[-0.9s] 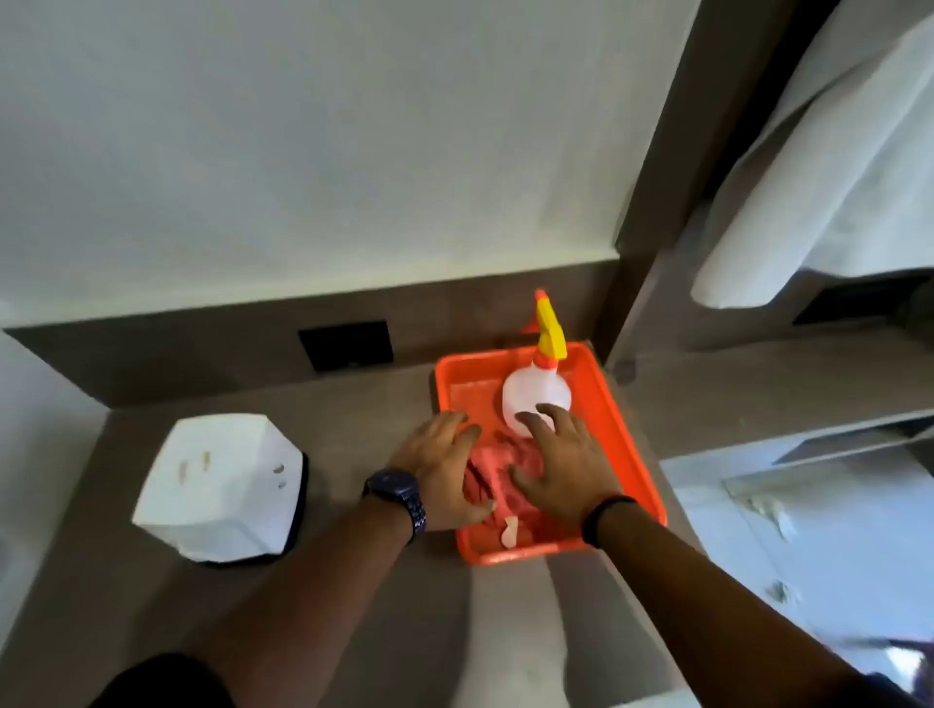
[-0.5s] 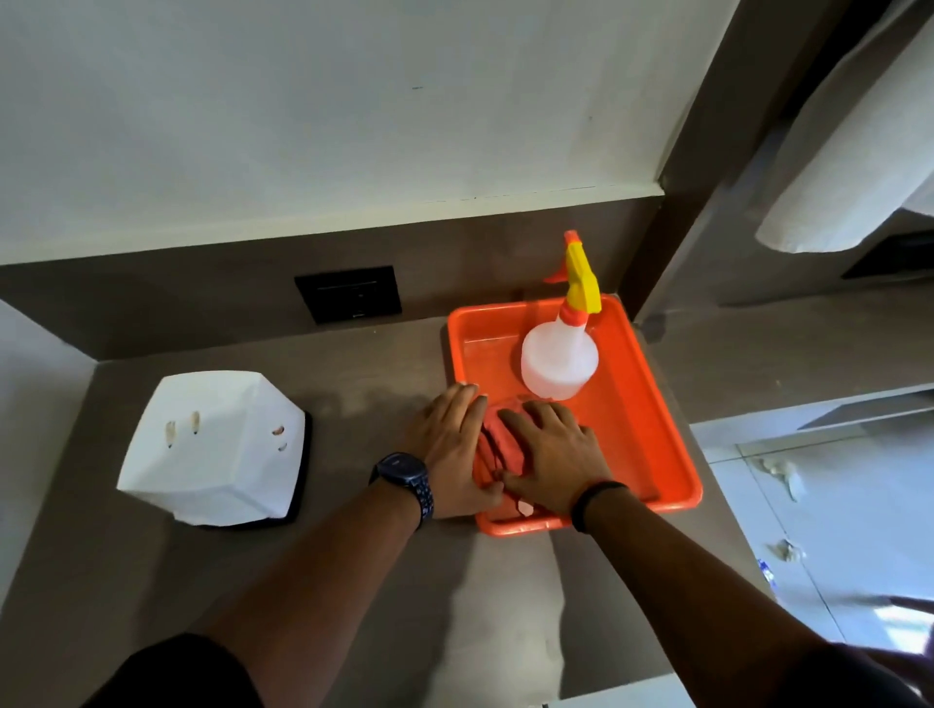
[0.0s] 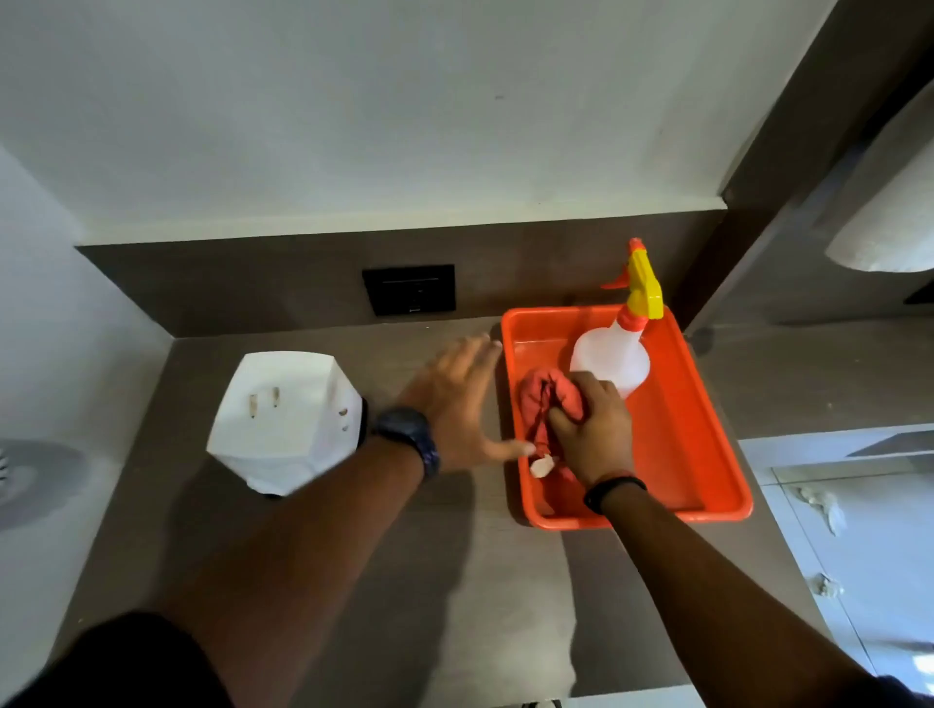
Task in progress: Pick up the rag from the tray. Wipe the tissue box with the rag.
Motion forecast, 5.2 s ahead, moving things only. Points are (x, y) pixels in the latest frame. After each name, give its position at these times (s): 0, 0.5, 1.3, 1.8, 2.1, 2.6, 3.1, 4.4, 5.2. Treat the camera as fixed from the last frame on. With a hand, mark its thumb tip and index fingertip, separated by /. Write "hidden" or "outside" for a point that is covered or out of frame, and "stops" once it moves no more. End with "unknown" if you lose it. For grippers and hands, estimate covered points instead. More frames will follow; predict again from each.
red rag: (546, 406) (353, 414) (335, 427) (339, 422) (354, 404) (354, 407) (353, 408) (262, 390) (279, 389)
white tissue box: (286, 420) (290, 430) (291, 428) (293, 429) (293, 429) (294, 430) (301, 426) (254, 442) (279, 440)
left hand: (531, 448)/(494, 341) (276, 496)/(295, 337) (287, 475)/(303, 344) (288, 471)/(302, 344) (286, 475)/(302, 343) (288, 472)/(301, 342) (302, 466)/(302, 340) (266, 469)/(229, 302) (286, 465)/(251, 318)
right hand: (552, 413)/(559, 387) (345, 409)/(346, 385) (341, 400)/(336, 390) (343, 387)/(342, 388) (356, 374)/(356, 378) (357, 381)/(354, 387) (357, 380)/(337, 388) (234, 407)/(253, 385) (254, 397)/(270, 377)

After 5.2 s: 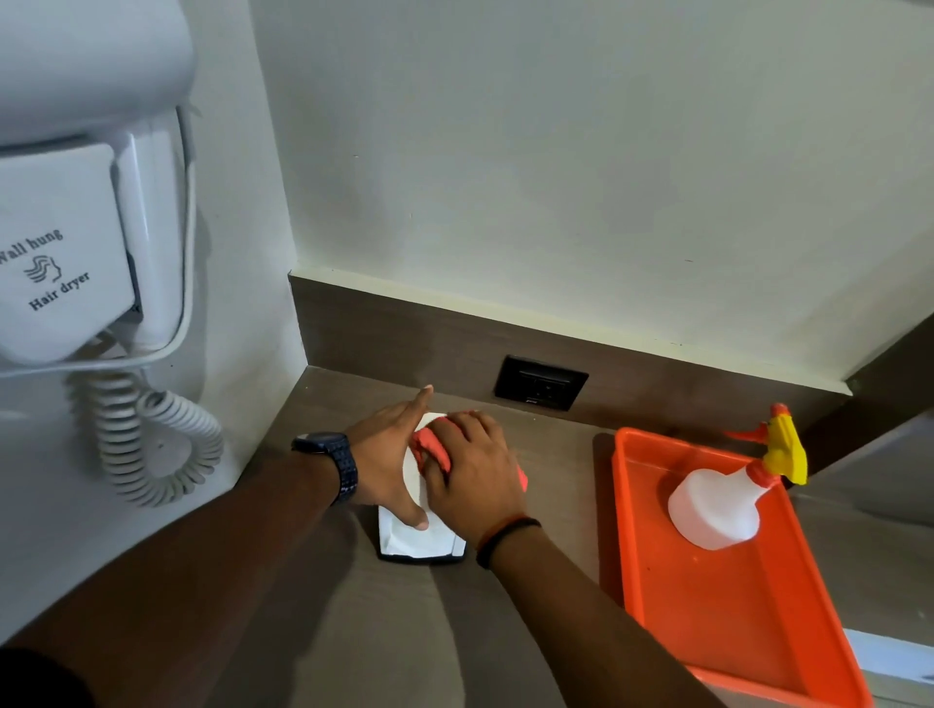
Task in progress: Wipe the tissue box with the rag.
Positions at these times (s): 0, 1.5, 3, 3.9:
red rag: (441, 450) (515, 504) (476, 463) (474, 464)
left hand: (430, 524)/(430, 378) (408, 540)/(454, 411) (427, 528)/(466, 417) (427, 532)/(467, 415)
right hand: (424, 452)/(430, 435) (525, 474)/(526, 463) (480, 441)/(476, 433) (482, 436)/(479, 429)

